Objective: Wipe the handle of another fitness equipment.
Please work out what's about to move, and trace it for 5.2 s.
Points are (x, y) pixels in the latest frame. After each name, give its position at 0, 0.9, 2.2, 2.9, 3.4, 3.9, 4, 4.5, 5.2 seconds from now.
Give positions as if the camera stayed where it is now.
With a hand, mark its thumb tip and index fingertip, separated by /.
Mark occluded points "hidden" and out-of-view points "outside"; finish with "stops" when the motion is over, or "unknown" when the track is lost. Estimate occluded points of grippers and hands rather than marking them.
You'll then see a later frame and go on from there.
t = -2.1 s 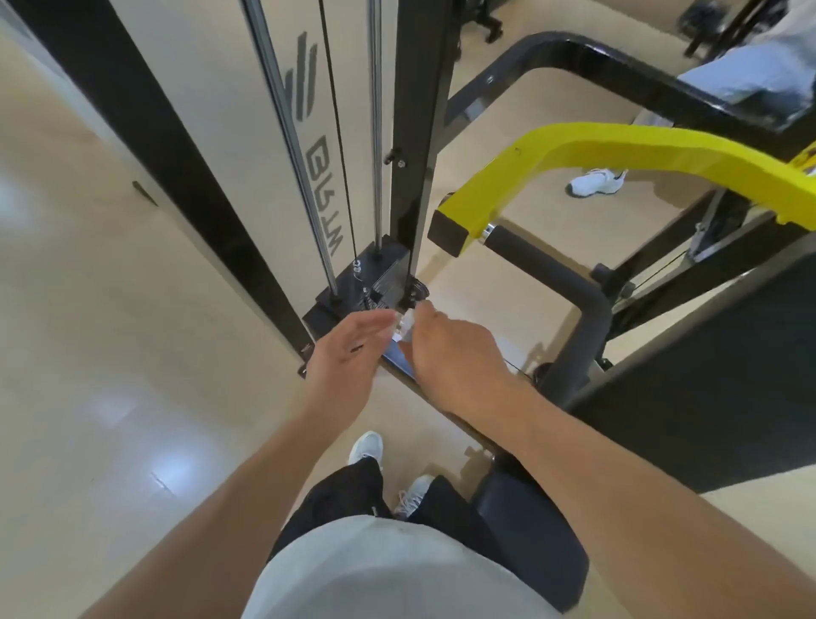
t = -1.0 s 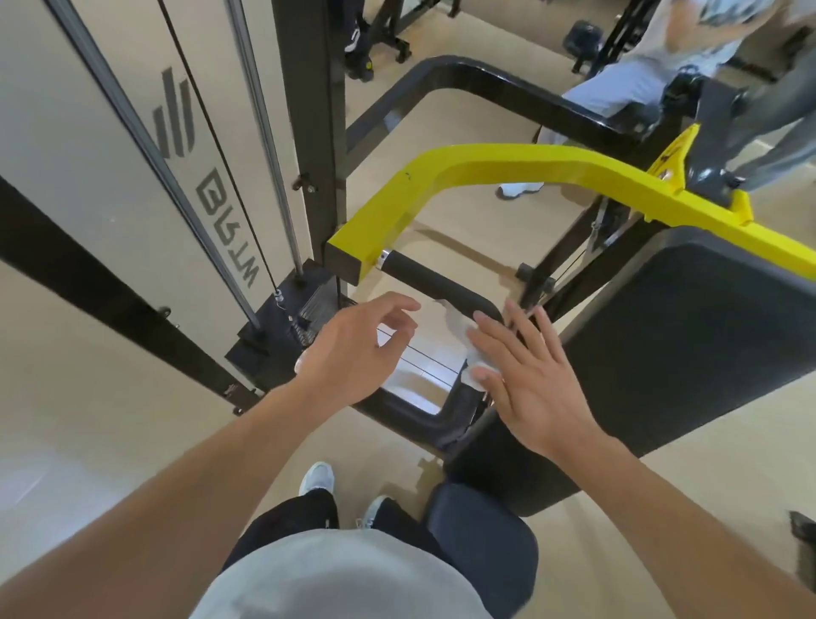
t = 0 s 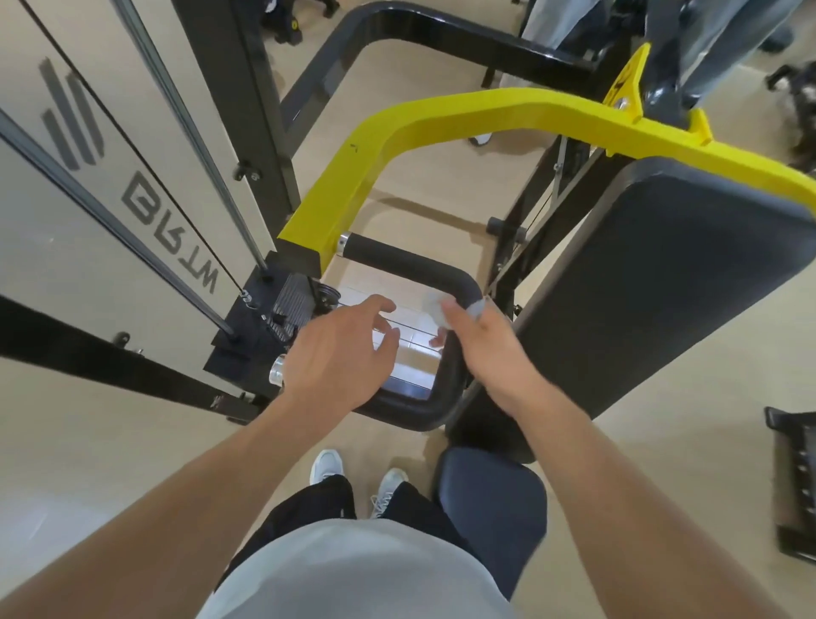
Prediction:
white wet wipe: (456, 310) (355, 245) (452, 275) (457, 304) (475, 382) (277, 389) (287, 373) (462, 428) outside
left hand: (393, 321)/(391, 297) (331, 294)/(337, 269) (340, 297)/(340, 277) (285, 337)/(311, 342) (287, 344)/(324, 350) (249, 340)/(296, 344) (239, 350)/(288, 360) (372, 455)/(373, 464) outside
right hand: (442, 297)/(440, 332) (351, 258)/(372, 244) (435, 293)/(468, 309) (453, 285)/(442, 307) (481, 356)/(489, 374) (279, 395)/(272, 331) (310, 394)/(299, 326) (491, 429)/(456, 391) outside

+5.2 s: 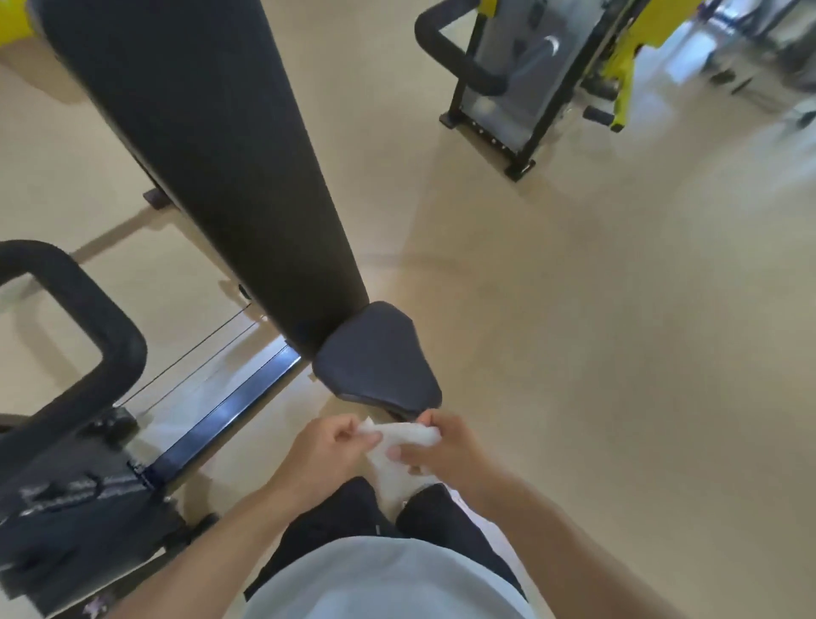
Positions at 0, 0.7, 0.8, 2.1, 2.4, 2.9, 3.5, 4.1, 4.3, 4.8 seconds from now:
white wet wipe: (398, 451) (443, 299) (432, 265) outside outside outside (448, 2) (423, 42) (422, 23) (419, 36)
left hand: (377, 431)/(359, 455) (426, 289)/(425, 285) (416, 261)/(418, 271) outside outside outside (426, 23)/(409, 20) (410, 24)/(402, 38) (395, 25)/(391, 40) (395, 34)/(400, 47)
right hand: (386, 457)/(412, 445) (478, 268)/(467, 259) (465, 236)/(454, 231) outside outside outside outside/(434, 0) (437, 50)/(418, 41) (418, 16)/(424, 41) (425, 12)/(428, 32)

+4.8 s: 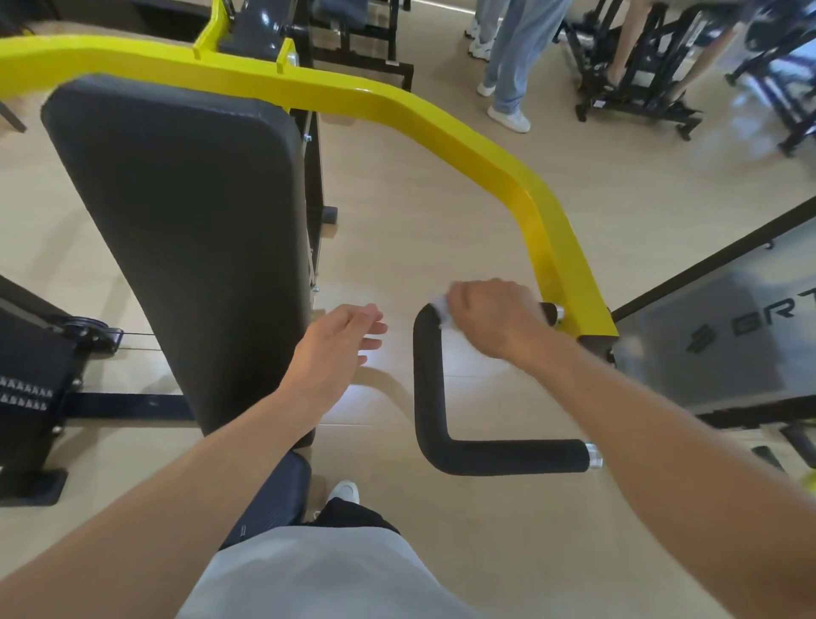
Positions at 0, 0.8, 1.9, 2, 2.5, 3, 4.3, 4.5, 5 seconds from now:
white wet wipe: (442, 310) (415, 353) (430, 415) (437, 439) (490, 445) (519, 439) (426, 453) (435, 452) (416, 462)
left hand: (369, 306)/(383, 316) (398, 307)/(406, 315) (423, 353)/(431, 350) (430, 367)/(439, 362) (480, 438)/(475, 429) (495, 398)/(480, 385) (453, 361)/(464, 325) (464, 363)/(470, 329) (415, 346)/(414, 321)
right hand: (463, 295)/(461, 312) (423, 311)/(403, 334) (415, 425)/(449, 399) (451, 450)/(454, 437) (464, 458)/(510, 475) (517, 482)/(552, 502) (411, 457)/(456, 446) (412, 435)/(464, 463) (411, 432)/(467, 456)

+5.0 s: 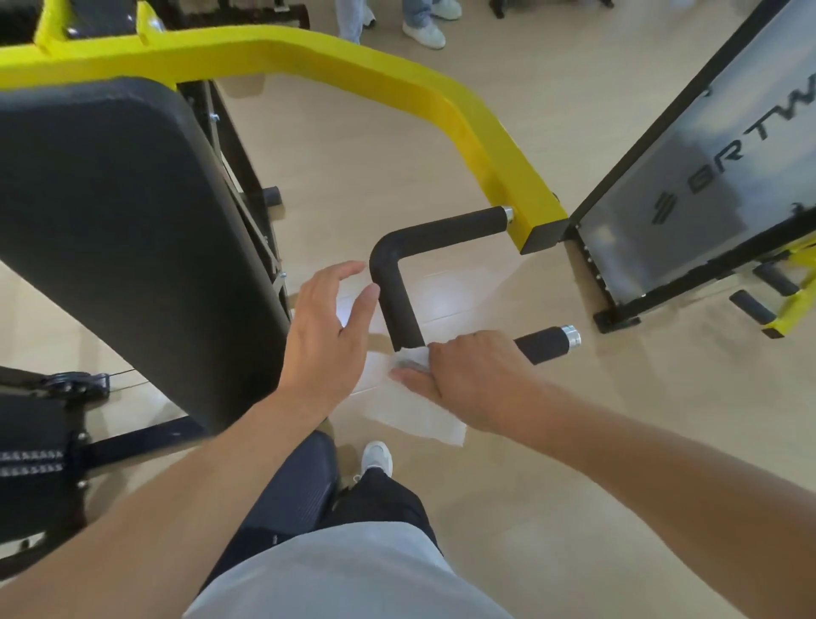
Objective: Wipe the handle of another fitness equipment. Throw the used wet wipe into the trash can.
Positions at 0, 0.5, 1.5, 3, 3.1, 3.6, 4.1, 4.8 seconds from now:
white wet wipe: (408, 393) (395, 345) (402, 250) (420, 366) (410, 360) (388, 319) (146, 553) outside
left hand: (372, 285)/(365, 262) (342, 263)/(334, 242) (326, 275)/(327, 262) (374, 300)/(388, 303) (368, 299)/(385, 306) (205, 401)/(230, 392) (104, 574)/(133, 556) outside
right hand: (393, 367)/(455, 373) (382, 303)/(401, 314) (427, 252)/(419, 228) (402, 374)/(446, 375) (394, 372)/(432, 372) (381, 328)/(409, 260) (141, 574)/(140, 522) outside

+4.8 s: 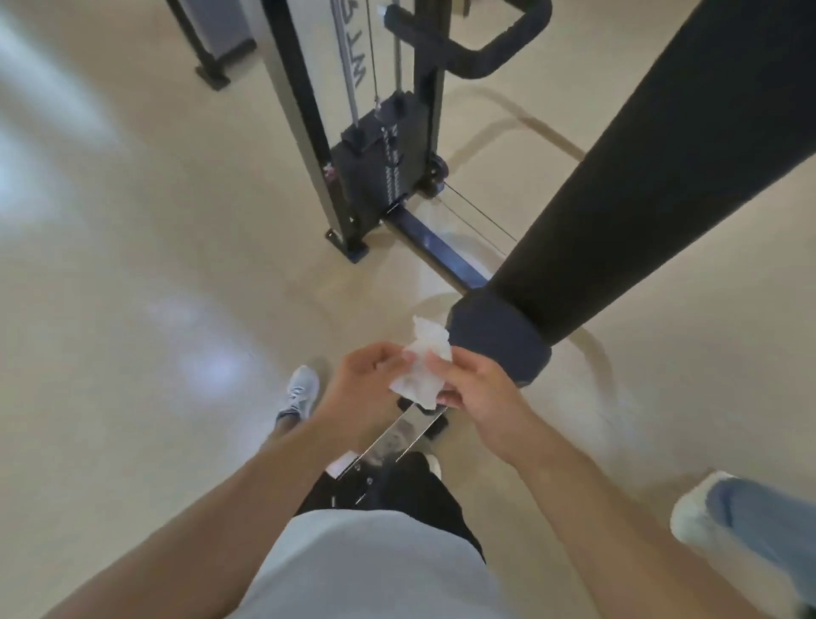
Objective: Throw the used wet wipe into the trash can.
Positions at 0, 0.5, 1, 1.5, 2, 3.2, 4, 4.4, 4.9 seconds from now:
white wet wipe: (425, 362) (215, 524) outside outside outside outside outside outside outside
left hand: (410, 358)/(414, 370) (187, 521)/(208, 516) outside outside outside outside outside outside outside
right hand: (421, 353)/(416, 363) (228, 512)/(231, 512) outside outside outside outside outside outside outside

